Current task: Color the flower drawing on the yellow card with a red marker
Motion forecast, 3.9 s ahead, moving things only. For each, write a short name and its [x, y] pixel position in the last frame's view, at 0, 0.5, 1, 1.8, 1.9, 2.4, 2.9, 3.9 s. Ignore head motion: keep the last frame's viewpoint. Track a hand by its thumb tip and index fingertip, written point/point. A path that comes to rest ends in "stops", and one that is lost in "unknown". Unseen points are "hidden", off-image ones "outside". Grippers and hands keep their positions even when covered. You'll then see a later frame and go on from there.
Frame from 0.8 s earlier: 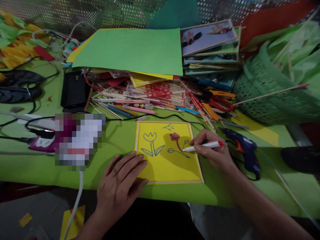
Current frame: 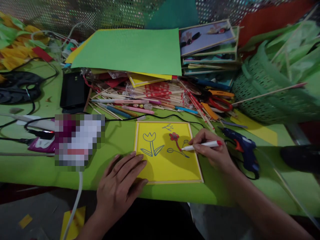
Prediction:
white marker with red end: [202, 146] [203, 146] [205, 148] [206, 148] [207, 148] [207, 148] [213, 141] [211, 144]
right hand: [193, 144]/[196, 146] [193, 145]/[196, 147] [194, 147]/[198, 149] [196, 148]/[201, 151] [197, 148]/[202, 151] [197, 148]/[202, 150] [204, 138]/[206, 138] [200, 140]/[205, 143]

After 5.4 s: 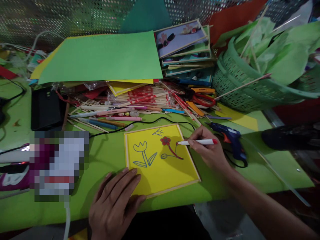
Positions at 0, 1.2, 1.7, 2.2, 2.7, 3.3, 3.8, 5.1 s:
white marker with red end: [198, 142] [199, 141] [202, 140] [201, 141] [199, 142] [198, 142] [200, 141] [187, 157]
right hand: [189, 141]/[193, 142] [190, 139]/[195, 142] [192, 138]/[197, 140] [191, 139]/[196, 141] [191, 139]/[195, 142] [190, 141]/[194, 143] [191, 139]/[196, 141] [177, 156]/[183, 155]

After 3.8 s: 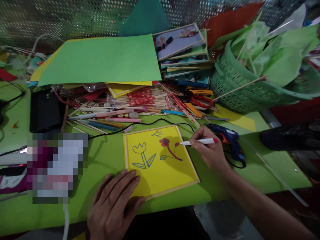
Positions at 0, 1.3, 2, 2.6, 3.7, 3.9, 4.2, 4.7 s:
white marker with red end: [199, 142] [186, 158] [183, 161] [184, 160] [189, 159] [188, 160] [186, 161] [184, 161]
right hand: [190, 140]/[194, 142] [176, 157]/[182, 156] [175, 160]/[180, 160] [176, 159]/[182, 159] [181, 157]/[185, 159] [180, 158]/[185, 159] [178, 159]/[183, 160] [177, 160]/[181, 161]

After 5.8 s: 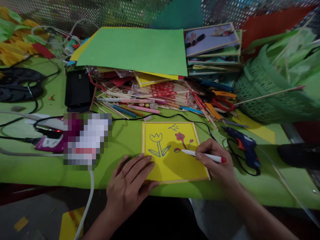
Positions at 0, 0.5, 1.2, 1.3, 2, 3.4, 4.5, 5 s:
white marker with red end: [203, 156] [204, 156] [200, 157] [199, 157] [201, 157] [199, 158] [227, 144] [227, 143]
right hand: [196, 153]/[200, 155] [196, 153]/[200, 156] [192, 154]/[197, 157] [192, 155]/[196, 157] [193, 155]/[197, 158] [192, 157]/[195, 158] [226, 140]/[228, 141] [222, 141]/[221, 137]

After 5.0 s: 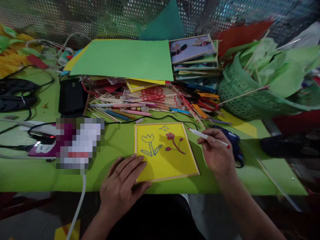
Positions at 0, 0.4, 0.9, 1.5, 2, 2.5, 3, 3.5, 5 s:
white marker with red end: [210, 139] [209, 136] [207, 133] [201, 132] [184, 128] [187, 126] [174, 139] [172, 139] [172, 139]
left hand: [148, 178]/[146, 163] [147, 184]/[149, 170] [147, 184]/[149, 172] [146, 184]/[148, 173] [146, 184]/[148, 172] [145, 182]/[148, 171] [147, 182]/[148, 172] stops
right hand: [206, 137]/[205, 134] [212, 134]/[208, 132] [212, 132]/[207, 130] [204, 133]/[201, 130] [179, 128]/[180, 124] [182, 124]/[185, 124] [167, 139]/[171, 138] [164, 139]/[168, 140] [164, 139]/[168, 139]

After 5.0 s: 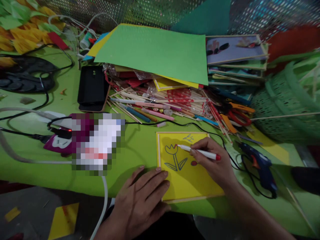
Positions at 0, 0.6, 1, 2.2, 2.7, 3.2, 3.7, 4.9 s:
white marker with red end: [199, 152] [200, 152] [201, 155] [199, 160] [196, 160] [193, 159] [189, 157] [189, 154]
right hand: [190, 151]/[193, 150] [190, 151]/[193, 151] [192, 152]/[194, 153] [190, 157]/[192, 159] [187, 158]/[189, 160] [183, 157]/[185, 158] [182, 157]/[183, 156] [182, 154]/[182, 153]

